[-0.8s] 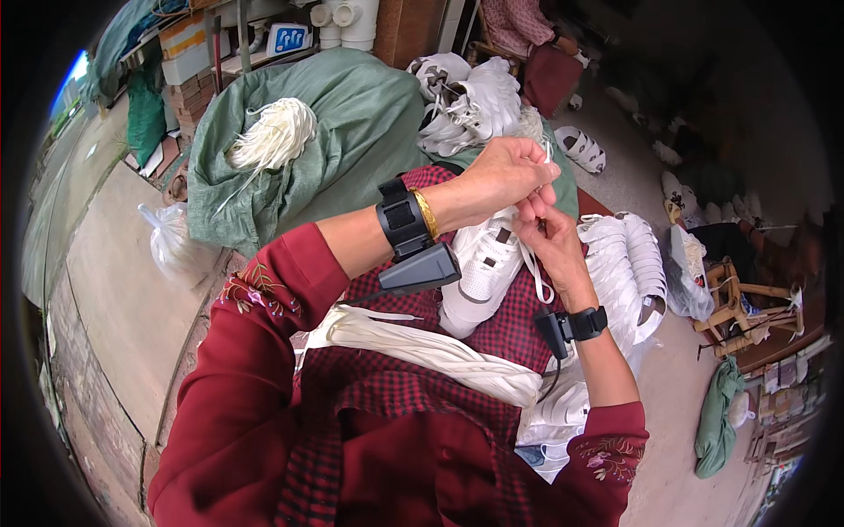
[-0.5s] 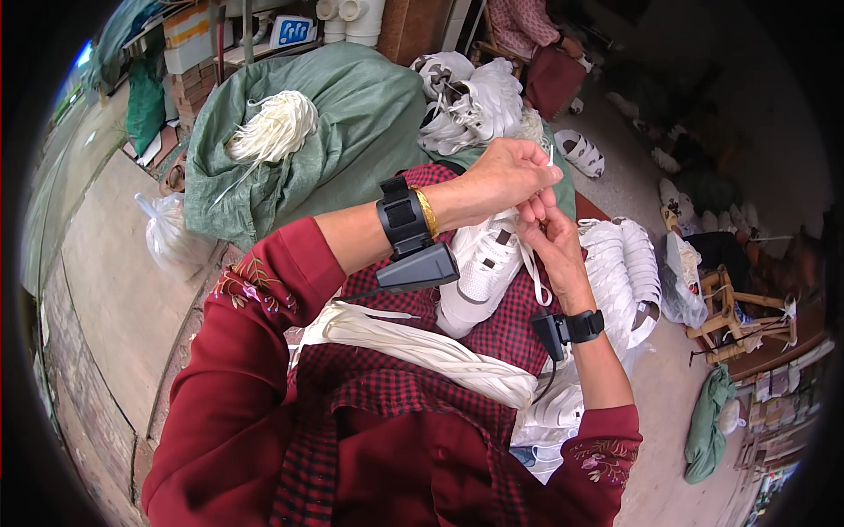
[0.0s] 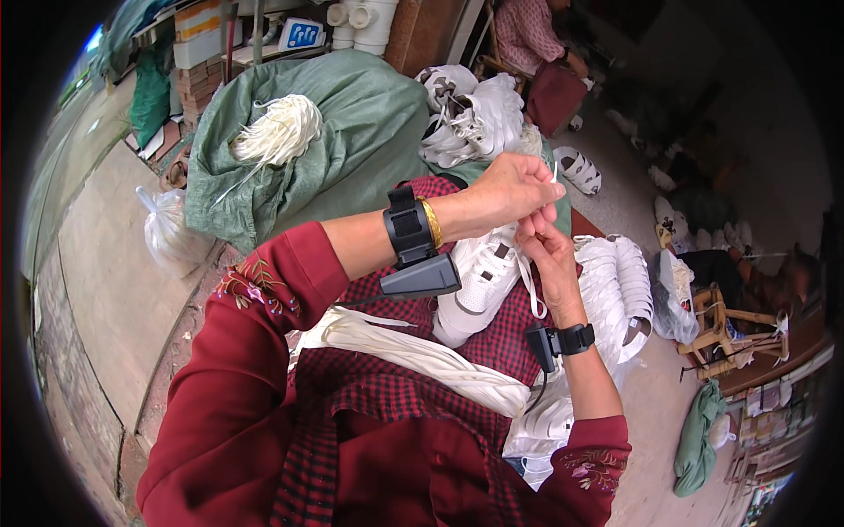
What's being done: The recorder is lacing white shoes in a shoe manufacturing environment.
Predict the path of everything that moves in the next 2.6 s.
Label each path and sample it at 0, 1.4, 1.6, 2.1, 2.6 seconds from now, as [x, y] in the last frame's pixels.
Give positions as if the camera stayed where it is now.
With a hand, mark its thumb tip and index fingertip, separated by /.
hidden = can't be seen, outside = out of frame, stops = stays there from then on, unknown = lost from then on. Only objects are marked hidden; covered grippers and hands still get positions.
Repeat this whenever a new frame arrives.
flat white shoelace: [524, 263] [494, 230] [495, 231] [491, 234] [503, 239]
left hand: [562, 188]/[552, 199] [423, 169]/[415, 174] [419, 171]/[411, 177] [361, 131]/[355, 139] [454, 225]/[475, 199]
right hand: [523, 230]/[515, 223] [523, 244]/[529, 231] [528, 240]/[530, 236] [617, 291]/[619, 289] [558, 275]/[550, 245]

